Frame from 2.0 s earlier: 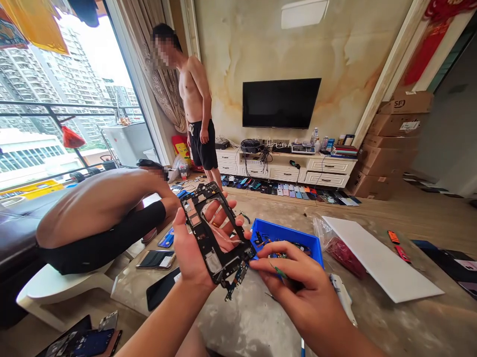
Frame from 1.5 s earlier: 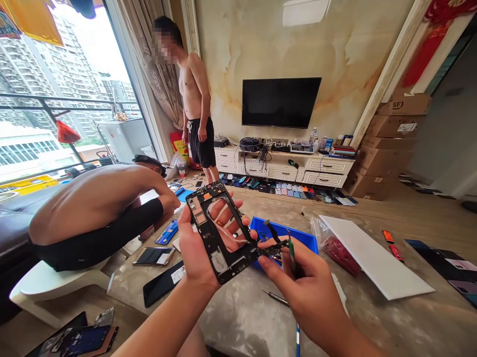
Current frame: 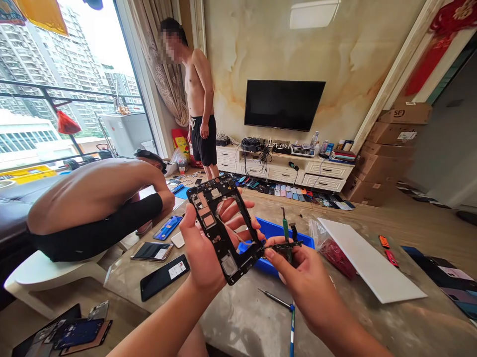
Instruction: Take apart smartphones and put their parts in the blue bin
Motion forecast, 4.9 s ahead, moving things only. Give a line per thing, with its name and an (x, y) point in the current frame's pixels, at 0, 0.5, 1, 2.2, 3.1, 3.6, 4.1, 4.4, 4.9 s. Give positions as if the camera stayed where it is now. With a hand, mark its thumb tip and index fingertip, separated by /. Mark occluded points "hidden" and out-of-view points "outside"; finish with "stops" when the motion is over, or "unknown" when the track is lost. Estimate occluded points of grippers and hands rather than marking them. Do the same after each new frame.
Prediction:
black smartphone mid-frame: (225, 229) (224, 228) (215, 225) (224, 228) (229, 232) (246, 224) (251, 227) stops
green-handled pry tool: (286, 233) (288, 233) (286, 247) (294, 243) (289, 242) (284, 235) (287, 249) (286, 247) (285, 244)
charging board with flex cables: (285, 251) (284, 250) (261, 273) (239, 271) (293, 257) (285, 255) hidden hidden hidden
left hand: (194, 201)/(238, 195) (193, 199)/(235, 194) (183, 198)/(223, 188) (194, 197)/(233, 189) (198, 200)/(235, 196) (232, 198)/(243, 212) (237, 200)/(243, 213) stops
right hand: (267, 246)/(264, 244) (265, 247)/(262, 245) (260, 266)/(256, 247) (260, 264)/(265, 251) (270, 247)/(265, 246) (272, 241)/(274, 247) (270, 247)/(275, 251) (272, 249)/(277, 252) (271, 251)/(285, 256)

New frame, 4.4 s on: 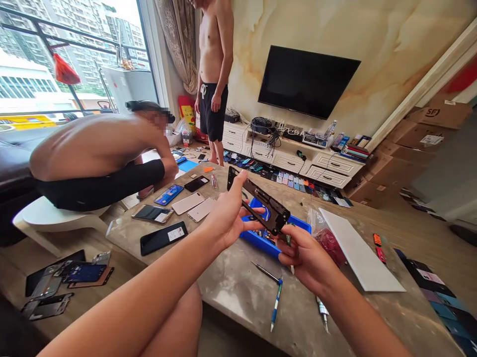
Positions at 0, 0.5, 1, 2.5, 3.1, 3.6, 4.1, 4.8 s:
black smartphone mid-frame: (258, 201) (259, 202) (259, 203) (253, 205) (247, 201) (211, 186) (224, 188) (230, 190)
green-handled pry tool: (292, 226) (291, 223) (290, 220) (290, 237) (297, 219) (322, 223) (303, 217) (329, 205)
charging board with flex cables: hidden hidden hidden (303, 249) (305, 236) (327, 233) (306, 227) hidden
left hand: (248, 171)/(250, 187) (246, 171)/(248, 187) (246, 172)/(248, 188) (235, 167)/(267, 179) (225, 166)/(257, 174) (181, 155)/(220, 156) (206, 158)/(242, 164) (212, 160)/(244, 169)
right hand: (277, 225)/(280, 230) (276, 226)/(288, 234) (277, 225)/(282, 227) (275, 236)/(278, 257) (275, 224)/(273, 232) (305, 226)/(309, 234) (293, 222)/(296, 224) (318, 209)/(311, 225)

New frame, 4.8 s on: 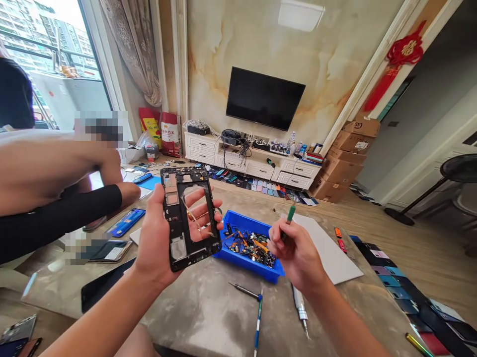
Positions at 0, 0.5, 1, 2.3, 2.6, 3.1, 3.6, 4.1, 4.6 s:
black smartphone mid-frame: (191, 217) (208, 231) (221, 245) (235, 265) (236, 265) (234, 268) (236, 260) (241, 267) (236, 262)
green-handled pry tool: (289, 218) (301, 233) (291, 245) hidden (327, 275) (338, 269) (278, 272) (293, 280) (324, 246)
small black phone component: hidden hidden hidden hidden hidden hidden hidden (264, 227) (276, 211)
left hand: (166, 187)/(206, 191) (186, 193)/(226, 202) (196, 201)/(245, 213) (216, 219)/(277, 278) (220, 218)/(275, 267) (232, 237)/(254, 263) (230, 216)/(257, 239) (239, 228)/(263, 253) (228, 219)/(259, 250)
right hand: (280, 223)/(277, 240) (283, 247)/(278, 274) (263, 259)/(268, 280) unknown

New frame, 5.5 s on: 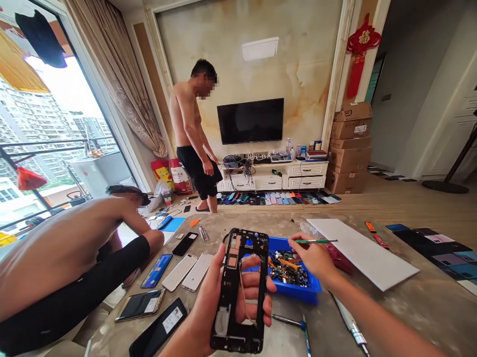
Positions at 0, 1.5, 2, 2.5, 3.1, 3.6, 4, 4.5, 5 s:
black smartphone mid-frame: (241, 291) (247, 295) (259, 293) (256, 294) (258, 289) (256, 292) (254, 293) (252, 293) (259, 296)
green-handled pry tool: (313, 241) (367, 277) (366, 253) (330, 238) (354, 241) (357, 254) (358, 267) (360, 276) (354, 293)
left hand: (228, 244)/(262, 267) (229, 265)/(268, 289) (230, 265)/(271, 270) (230, 258)/(273, 277) (238, 252)/(280, 278) (235, 256)/(274, 271) (231, 252)/(271, 266) (220, 253)/(266, 258) (244, 253)/(290, 298)
right hand: (287, 238)/(289, 244) (299, 264)/(291, 263) (300, 249)/(296, 251) (306, 239)/(300, 247) (308, 240)/(294, 244) (298, 249)/(289, 248) (295, 259)/(285, 255) (296, 263)/(285, 261) (297, 267)/(279, 260)

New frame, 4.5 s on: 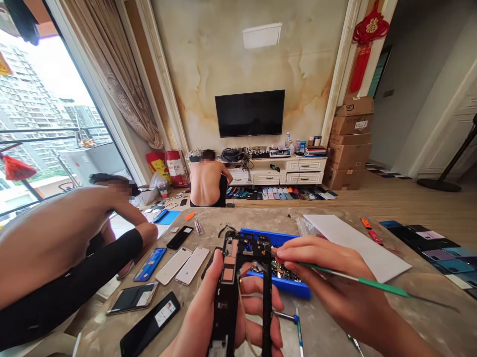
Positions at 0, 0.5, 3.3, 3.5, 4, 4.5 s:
green-handled pry tool: (361, 281) (354, 300) (310, 311) (311, 302) (340, 258) (320, 252)
left hand: (211, 251)/(260, 257) (236, 252)/(283, 301) (234, 252)/(276, 287) (232, 247)/(274, 277) (232, 246)/(271, 280) (242, 245)/(265, 268)
right hand: (292, 264)/(280, 262) (292, 268)/(273, 261) (284, 277)/(270, 258) (281, 268)/(266, 253) (298, 234)/(290, 242) unknown

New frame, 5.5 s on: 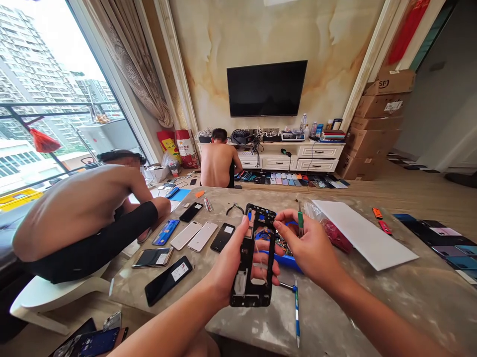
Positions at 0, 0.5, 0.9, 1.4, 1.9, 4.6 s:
black smartphone mid-frame: (254, 256) (248, 250) (241, 244) (237, 247) (238, 247) hidden
green-handled pry tool: (300, 221) (320, 217) (311, 222) (311, 224) (311, 228) hidden
left hand: (248, 218)/(283, 251) (236, 213)/(267, 232) (225, 210)/(253, 222) (219, 210)/(254, 231) (216, 211)/(261, 240) (188, 269)/(186, 262)
right hand: (274, 220)/(275, 223) (287, 217)/(290, 218) (296, 229)/(298, 230) stops

